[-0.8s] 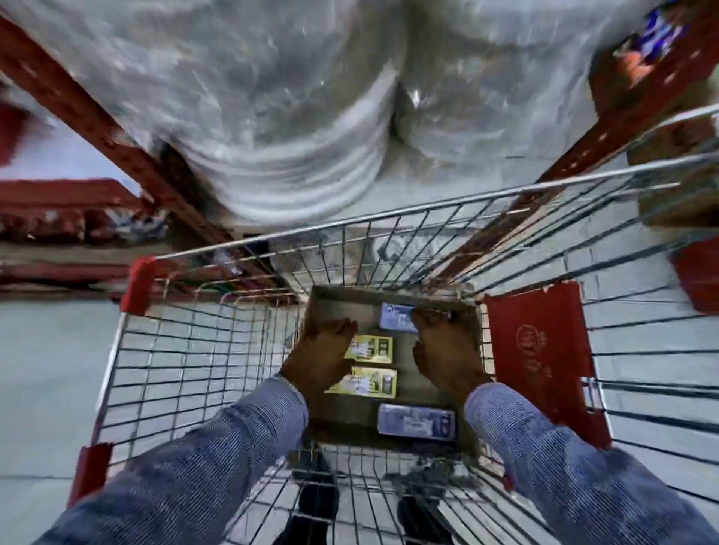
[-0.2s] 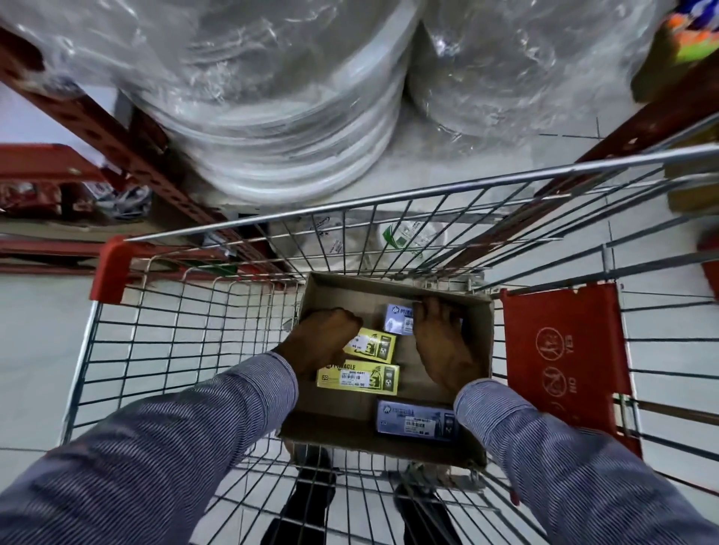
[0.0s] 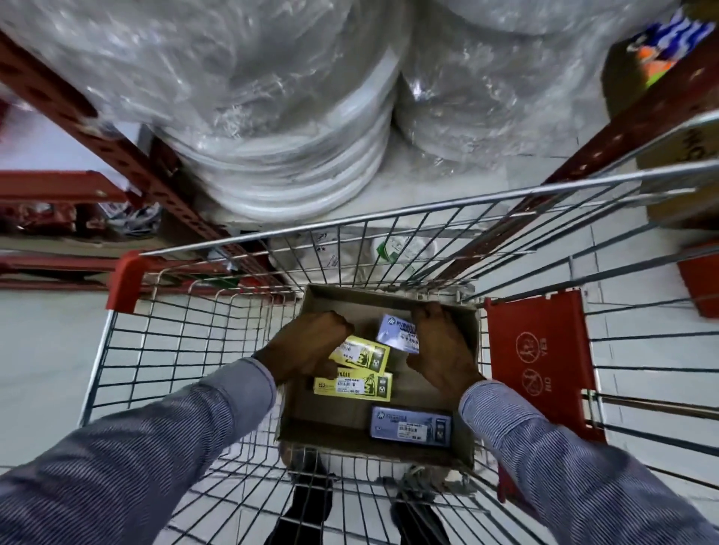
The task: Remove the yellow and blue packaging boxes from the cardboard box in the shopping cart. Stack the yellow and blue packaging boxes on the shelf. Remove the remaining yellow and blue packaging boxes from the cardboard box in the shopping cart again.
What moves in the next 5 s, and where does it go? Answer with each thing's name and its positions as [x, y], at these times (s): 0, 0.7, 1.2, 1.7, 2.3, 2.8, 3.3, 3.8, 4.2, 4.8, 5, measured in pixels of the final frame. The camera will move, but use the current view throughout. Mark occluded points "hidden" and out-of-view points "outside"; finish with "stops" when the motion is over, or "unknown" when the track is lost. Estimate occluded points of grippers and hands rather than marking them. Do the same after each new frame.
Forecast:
yellow packaging box: [353, 384] [353, 384] [353, 384] [353, 384] [353, 384] [353, 384] [353, 384] [353, 384] [364, 385] [363, 350] [345, 313]
blue packaging box: [410, 427] [410, 427] [410, 427] [410, 427] [410, 427] [410, 427] [410, 427] [410, 427] [402, 424] [407, 401] [418, 368]

